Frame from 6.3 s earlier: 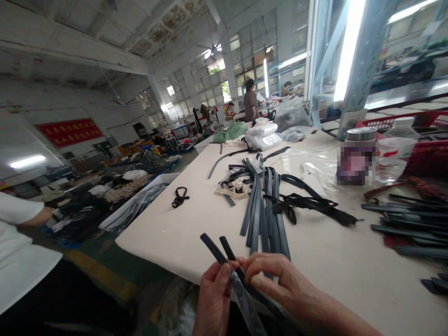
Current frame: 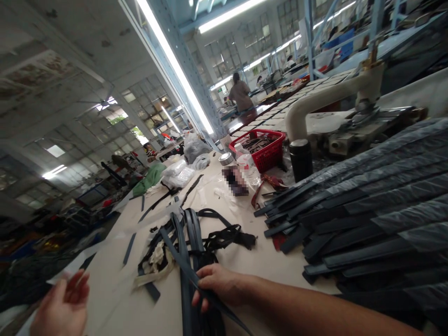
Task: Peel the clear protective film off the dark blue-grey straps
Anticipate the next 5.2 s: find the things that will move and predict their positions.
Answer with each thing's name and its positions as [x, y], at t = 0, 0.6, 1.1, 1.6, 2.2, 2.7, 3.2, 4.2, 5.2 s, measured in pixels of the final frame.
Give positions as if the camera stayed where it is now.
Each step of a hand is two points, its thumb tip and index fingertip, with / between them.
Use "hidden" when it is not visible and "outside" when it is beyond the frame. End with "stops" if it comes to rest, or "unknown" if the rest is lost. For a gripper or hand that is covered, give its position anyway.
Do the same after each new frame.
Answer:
dark blue-grey strap: [199, 285] [218, 304] [217, 318] [219, 322] [217, 312] [198, 329] outside outside outside
clear plastic film sleeve: [74, 266] outside outside outside outside [130, 304] outside outside outside
left hand: [71, 277]/[71, 280] outside/[195, 319] [187, 333]/[194, 318] [202, 329]/[201, 315] [198, 321]/[201, 326] [167, 297]/[163, 288] [154, 315]/[152, 312] [157, 323]/[155, 318] outside
right hand: [202, 291]/[194, 290] [186, 296]/[187, 290] [188, 304]/[186, 290] [188, 299]/[188, 287] [191, 286]/[189, 281] outside outside [199, 335]/outside outside

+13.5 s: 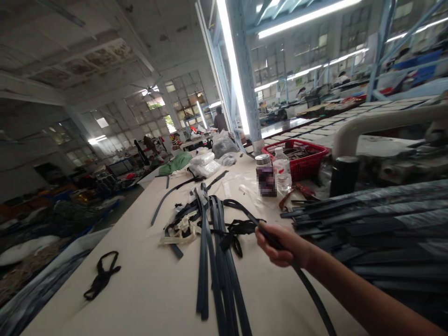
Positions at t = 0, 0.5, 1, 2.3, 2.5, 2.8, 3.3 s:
dark blue-grey strap: [298, 270] [248, 282] hidden [256, 301] [259, 307] [256, 303] [267, 310]
clear plastic film sleeve: hidden hidden hidden [241, 259] [240, 262] [227, 229] [205, 272]
right hand: [258, 222]/[261, 241] [244, 284]/[249, 292] [239, 297]/[240, 294] [240, 252]/[236, 264] [240, 254]/[237, 264] [240, 245]/[236, 256] [234, 286]/[246, 305]

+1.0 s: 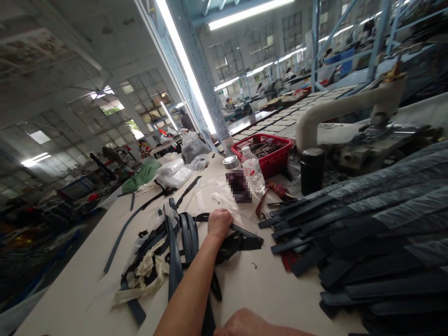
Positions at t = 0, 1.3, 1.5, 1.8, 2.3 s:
clear plastic film sleeve: hidden [211, 330] [212, 332] [190, 280] outside
left hand: [235, 217]/[233, 218] outside outside [167, 324]/[170, 334] outside
right hand: outside [207, 324]/[207, 335] [208, 326]/outside [207, 312]/[206, 322] outside

